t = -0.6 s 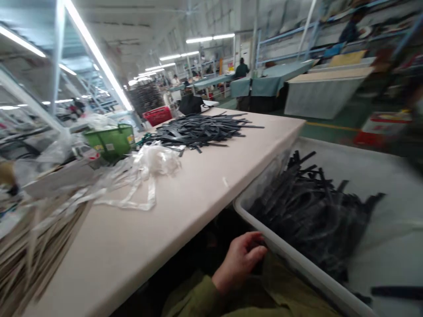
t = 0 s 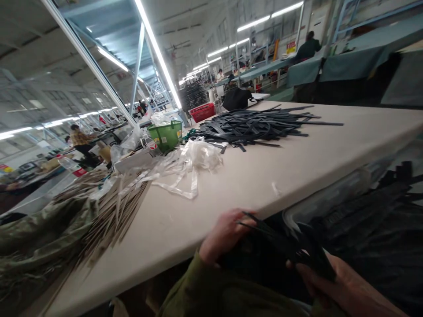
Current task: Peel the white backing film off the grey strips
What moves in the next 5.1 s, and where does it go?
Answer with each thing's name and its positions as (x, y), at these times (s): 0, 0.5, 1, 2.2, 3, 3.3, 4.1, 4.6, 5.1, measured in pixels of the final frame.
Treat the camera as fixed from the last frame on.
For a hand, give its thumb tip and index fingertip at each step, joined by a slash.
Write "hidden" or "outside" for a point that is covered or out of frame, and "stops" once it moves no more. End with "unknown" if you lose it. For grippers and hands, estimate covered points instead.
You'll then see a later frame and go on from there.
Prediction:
bunch of dark grey strips: (307, 255) (323, 241) (325, 191) (290, 127) (274, 187) (252, 207) (271, 206) (354, 266) (344, 270)
translucent white film sleeve: (177, 191) (187, 189) (252, 209) (253, 183) (235, 199) (238, 188) (262, 227) (238, 199) (243, 199)
dark grey strip: hidden hidden hidden (270, 121) (252, 186) (237, 213) (249, 205) (305, 260) (301, 261)
left hand: (256, 221)/(259, 216) (216, 184)/(217, 186) (297, 218)/(288, 207) (233, 235)/(240, 234) (254, 230)/(251, 236) (264, 236)/(259, 241) (275, 247)/(279, 254) (263, 217)/(262, 220) (270, 222)/(268, 223)
right hand: (293, 260)/(300, 282) (304, 250)/(298, 259) (302, 196)/(290, 200) (270, 136)/(270, 137) (259, 198)/(260, 202) (250, 225)/(256, 232) (261, 216)/(260, 221) (327, 275)/(339, 303) (327, 281)/(340, 308)

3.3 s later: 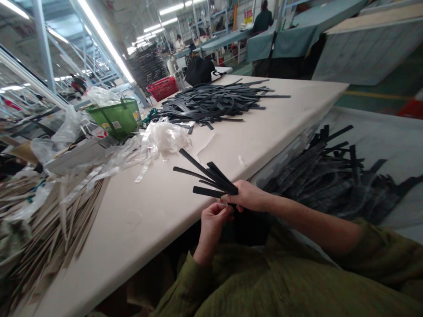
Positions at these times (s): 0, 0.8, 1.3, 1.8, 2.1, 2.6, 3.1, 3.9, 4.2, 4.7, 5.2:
bunch of dark grey strips: (221, 183) (238, 178) (299, 212) (293, 217) (293, 215) (291, 215) (310, 225) (319, 217) (309, 212) (309, 214) (372, 259)
translucent white film sleeve: (206, 167) (232, 200) (208, 179) (212, 178) (215, 179) (215, 182) (220, 184) (242, 171) (257, 179) (255, 178) (235, 171)
dark grey strip: (208, 192) (219, 182) (267, 218) (263, 220) (265, 217) (264, 213) (272, 219) (271, 206) (270, 202) (269, 200) (266, 205)
left hand: (233, 207)/(230, 211) (243, 214)/(247, 218) (231, 190)/(231, 192) (238, 193)/(237, 194) (242, 195)/(242, 196) (246, 200)/(242, 203) (257, 204)/(258, 207) (277, 201)/(279, 204) (295, 218)/(298, 223) (297, 221)/(296, 226) (264, 197)/(264, 200)
right hand: (221, 200)/(227, 205) (230, 190)/(230, 194) (282, 225)/(289, 241) (282, 230)/(290, 245) (282, 226)/(288, 243) (282, 224)/(285, 239) (295, 238)/(306, 255) (305, 238)/(308, 256) (298, 232)/(306, 253) (298, 232)/(302, 249) (351, 274)/(363, 300)

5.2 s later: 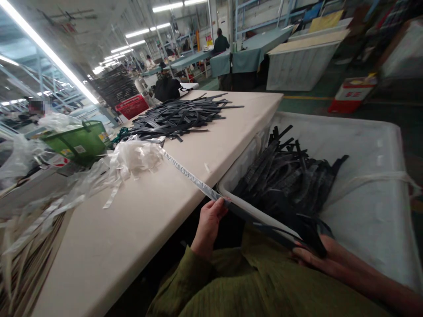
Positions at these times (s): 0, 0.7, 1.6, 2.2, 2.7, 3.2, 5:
bunch of dark grey strips: (304, 231) (301, 201) hidden (333, 167) (406, 165) outside hidden
translucent white film sleeve: (193, 179) (205, 183) (234, 250) (253, 265) (287, 228) (307, 184) hidden
dark grey strip: (228, 204) (230, 205) (243, 256) (253, 265) (290, 224) (314, 181) hidden
left hand: (224, 197)/(227, 199) (241, 209)/(245, 213) (204, 170)/(210, 169) (256, 223)/(262, 215) (278, 235)/(282, 241) (242, 217)/(239, 205) (238, 227)/(234, 215)
right hand: (291, 248)/(304, 267) (267, 220)/(257, 216) unknown

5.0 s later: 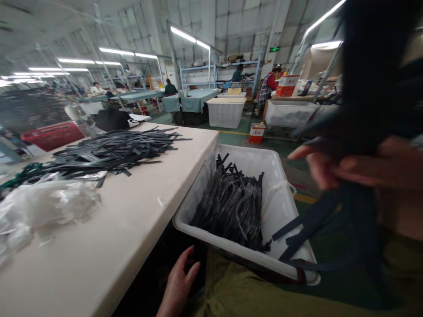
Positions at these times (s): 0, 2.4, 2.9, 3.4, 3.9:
bunch of dark grey strips: hidden (192, 217) (189, 221) (171, 223) (114, 253)
translucent white film sleeve: hidden hidden hidden (84, 249) (131, 280)

